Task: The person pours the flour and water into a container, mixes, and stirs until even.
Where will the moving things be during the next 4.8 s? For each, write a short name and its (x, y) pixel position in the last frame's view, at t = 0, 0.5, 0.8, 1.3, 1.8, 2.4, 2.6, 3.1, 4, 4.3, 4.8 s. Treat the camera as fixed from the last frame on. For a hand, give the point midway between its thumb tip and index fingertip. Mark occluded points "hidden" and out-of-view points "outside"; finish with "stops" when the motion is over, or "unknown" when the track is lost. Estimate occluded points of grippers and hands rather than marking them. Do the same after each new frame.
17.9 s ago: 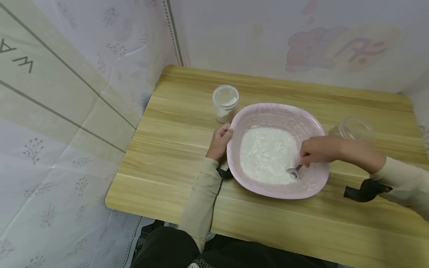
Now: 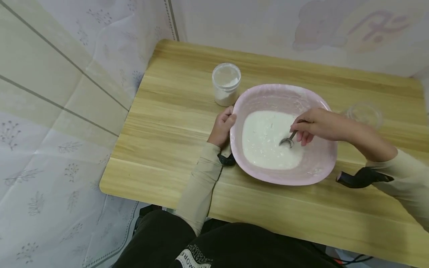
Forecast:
metal spoon: (290, 138) (273, 129) (283, 110) (257, 118) (281, 157) (286, 112) (282, 111) (257, 124) (300, 128) (294, 114) (304, 127)
pink plastic basin: (284, 135) (284, 136) (284, 136) (285, 136) (284, 136) (285, 136) (284, 137) (284, 137) (285, 137) (285, 137) (288, 142)
right hand: (287, 131) (279, 119) (285, 105) (259, 118) (280, 148) (289, 109) (282, 108) (257, 126) (301, 125) (299, 117) (313, 131)

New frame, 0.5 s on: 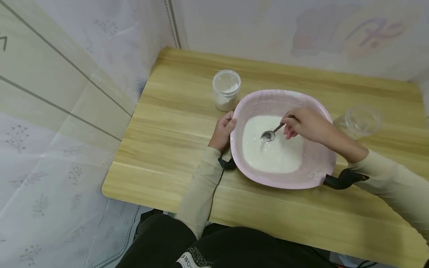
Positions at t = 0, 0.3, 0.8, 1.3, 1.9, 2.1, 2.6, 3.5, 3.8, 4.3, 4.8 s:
metal spoon: (273, 132) (282, 115) (257, 122) (280, 160) (284, 116) (281, 115) (256, 127) (299, 132) (293, 118) (303, 131) (301, 126)
right hand: (278, 123) (284, 110) (259, 122) (279, 151) (288, 113) (281, 112) (257, 130) (300, 129) (298, 122) (312, 134) (313, 131)

